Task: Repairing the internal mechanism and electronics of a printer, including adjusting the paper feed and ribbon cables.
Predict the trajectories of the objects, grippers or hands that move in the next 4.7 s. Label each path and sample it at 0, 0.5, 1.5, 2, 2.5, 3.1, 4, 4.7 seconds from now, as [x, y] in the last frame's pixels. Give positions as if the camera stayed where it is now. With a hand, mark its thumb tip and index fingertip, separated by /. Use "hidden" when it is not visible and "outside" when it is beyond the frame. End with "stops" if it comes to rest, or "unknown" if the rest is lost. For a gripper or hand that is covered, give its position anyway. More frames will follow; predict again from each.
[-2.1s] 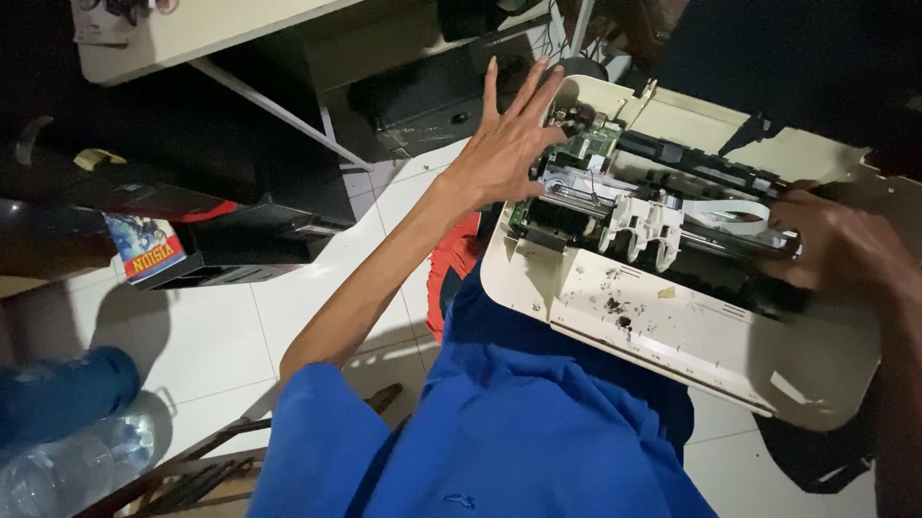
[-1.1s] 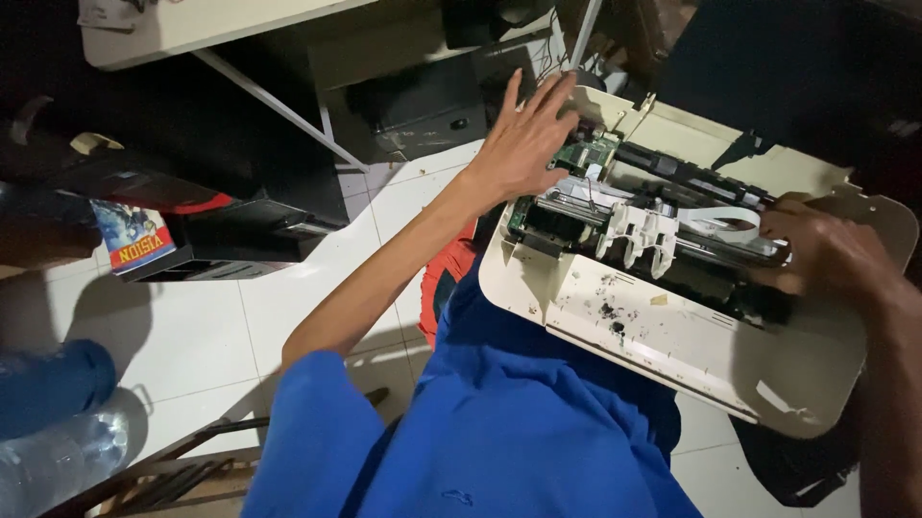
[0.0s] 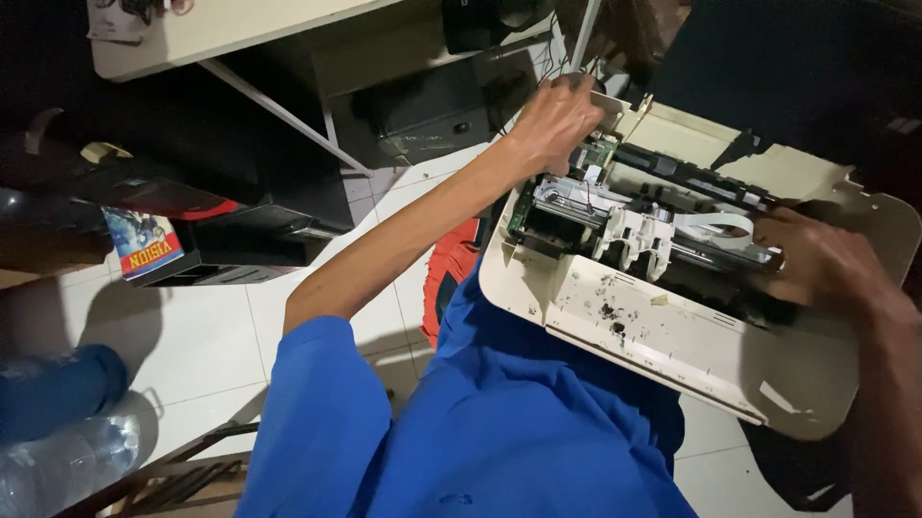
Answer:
left hand: [558, 163]/[590, 111] [541, 195]/[581, 123] [540, 206]/[586, 110] [545, 159]/[548, 133] [533, 198]/[536, 179] [534, 191]/[525, 186] [526, 187]/[532, 184] [543, 197]/[541, 184]
right hand: [749, 280]/[753, 237] [749, 287]/[753, 246] [756, 289]/[750, 235] [755, 284]/[752, 237] [757, 284]/[759, 228] [749, 280]/[751, 243] [738, 281]/[756, 240] [775, 271]/[794, 244]

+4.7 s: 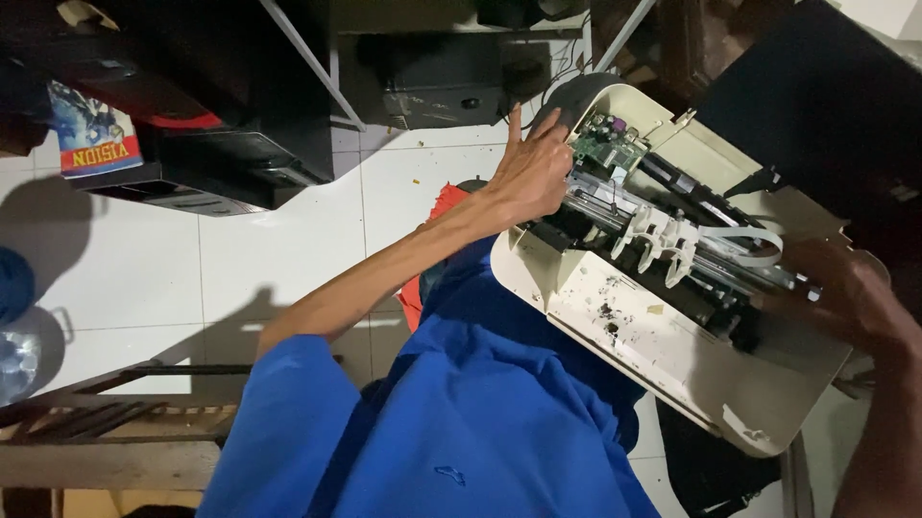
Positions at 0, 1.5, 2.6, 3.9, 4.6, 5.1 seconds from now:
left hand: [564, 187]/[564, 173] [527, 183]/[546, 185] [560, 179]/[566, 164] [563, 171]/[565, 171] [571, 159]/[568, 163] [561, 169]/[569, 159]
right hand: [762, 302]/[781, 280] [777, 311]/[783, 271] [784, 315]/[791, 261] [739, 314]/[753, 272] [750, 298]/[760, 263] [745, 310]/[762, 265]

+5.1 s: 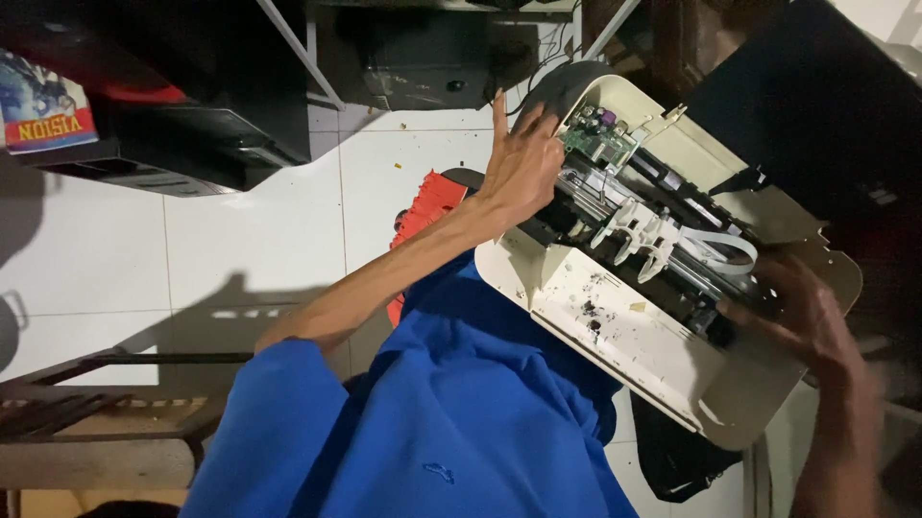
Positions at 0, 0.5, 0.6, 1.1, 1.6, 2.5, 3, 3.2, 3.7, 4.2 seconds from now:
left hand: [551, 165]/[559, 155] [567, 153]/[581, 154] [578, 155]/[597, 164] [604, 150]/[602, 167] [613, 162]/[607, 167] [555, 169]/[551, 161] [547, 159]/[554, 154] [546, 155]/[547, 159] [560, 162]/[579, 84] [549, 157]/[569, 97]
right hand: [727, 312]/[744, 267] [727, 310]/[739, 269] [726, 311]/[738, 267] [723, 311]/[730, 267] [718, 311]/[727, 264] [702, 310]/[727, 261] [696, 308]/[726, 264] [697, 307]/[732, 260] [697, 306]/[723, 257] [711, 298]/[748, 270]

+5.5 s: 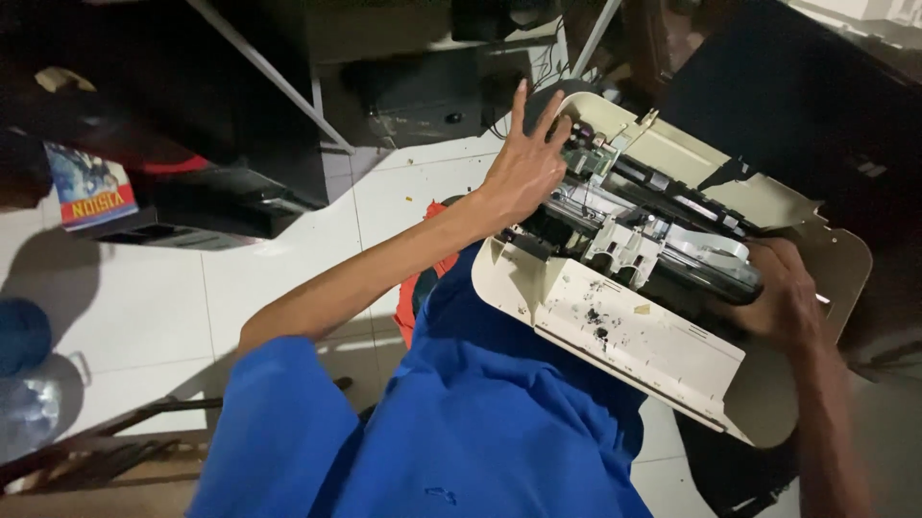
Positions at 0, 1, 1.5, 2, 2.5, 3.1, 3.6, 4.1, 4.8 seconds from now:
open beige printer body: [666, 265] [681, 275] [681, 278] [678, 278] [675, 266] [664, 263] [684, 277] [681, 281] [673, 281]
left hand: [539, 179]/[537, 182] [529, 174]/[530, 184] [530, 177]/[529, 187] [533, 172]/[531, 184] [533, 184]/[532, 181] [533, 192]/[537, 176] [540, 188]/[537, 180] [550, 171]/[568, 115] [542, 169]/[563, 140]
right hand: [712, 299]/[739, 248] [707, 295]/[727, 245] [711, 301]/[720, 244] [715, 286]/[718, 249] [727, 299]/[735, 254] [737, 314]/[755, 268] [728, 308]/[761, 243] [719, 311]/[735, 243] [711, 306]/[734, 244]

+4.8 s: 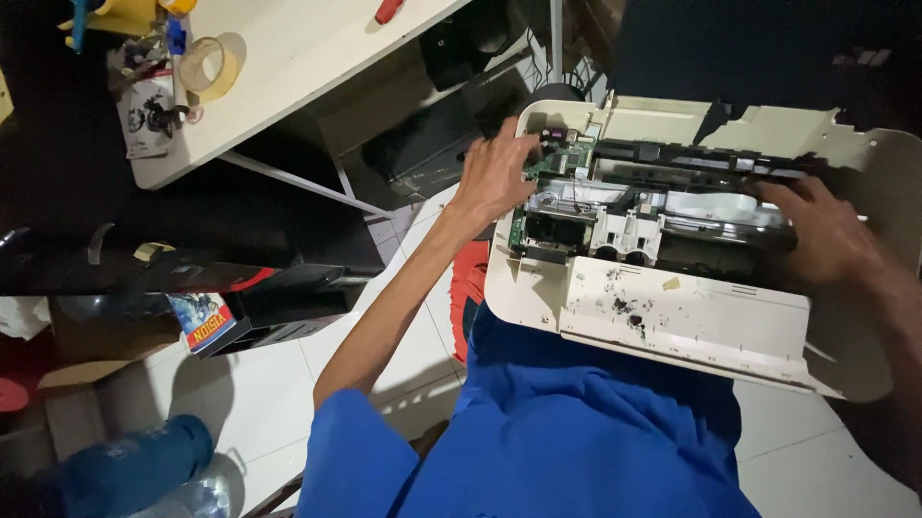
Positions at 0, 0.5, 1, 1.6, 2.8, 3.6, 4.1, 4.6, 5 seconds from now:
metal printer carriage rail assembly: [660, 209] [655, 212] [655, 208] [651, 206] [657, 205] [671, 206] [686, 209] stops
left hand: [528, 183]/[536, 151] [518, 175]/[525, 164] [522, 166]/[524, 165] [529, 184]/[533, 142] [535, 185]/[532, 141] [537, 186]/[531, 146] [520, 214]/[528, 212] [545, 201]/[545, 203] [543, 190]/[544, 199]
right hand: [757, 257]/[760, 184] [761, 252]/[750, 185] [769, 254]/[747, 183] [752, 259]/[751, 181] [752, 258]/[749, 180] [703, 201]/[686, 178] [596, 172]/[593, 164] [584, 195]/[588, 187] [590, 191]/[574, 168]

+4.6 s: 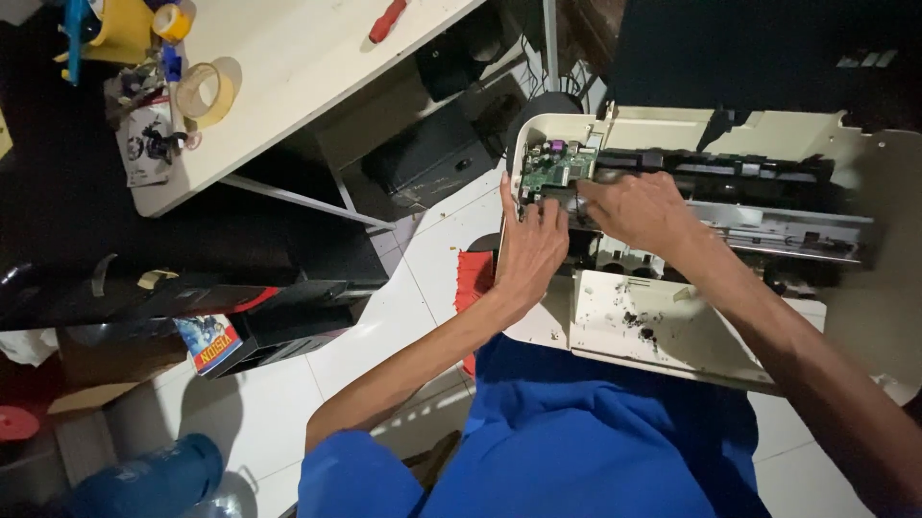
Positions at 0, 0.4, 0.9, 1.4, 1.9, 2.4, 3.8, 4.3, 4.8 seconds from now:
open beige printer body: [710, 256] [709, 255] [712, 257] [715, 252] [700, 244] [695, 245] [705, 248] [699, 259] [702, 259]
metal printer carriage rail assembly: [697, 227] [697, 224] [702, 227] [699, 222] [695, 219] [692, 218] [678, 224] [666, 227] [665, 227]
left hand: [548, 219]/[548, 221] [546, 207]/[547, 216] [545, 209]/[548, 218] [547, 196]/[551, 217] [544, 198]/[543, 215] [548, 197]/[546, 217] [557, 222]/[576, 192] [544, 238]/[503, 149] [533, 228]/[524, 135]
right hand: [587, 210]/[590, 201] [593, 204]/[576, 180] [594, 216]/[583, 192] [817, 269]/[813, 205] [819, 264]/[802, 214] [811, 265]/[800, 222] [785, 259]/[792, 237] [801, 262]/[795, 242] [779, 262]/[788, 236]

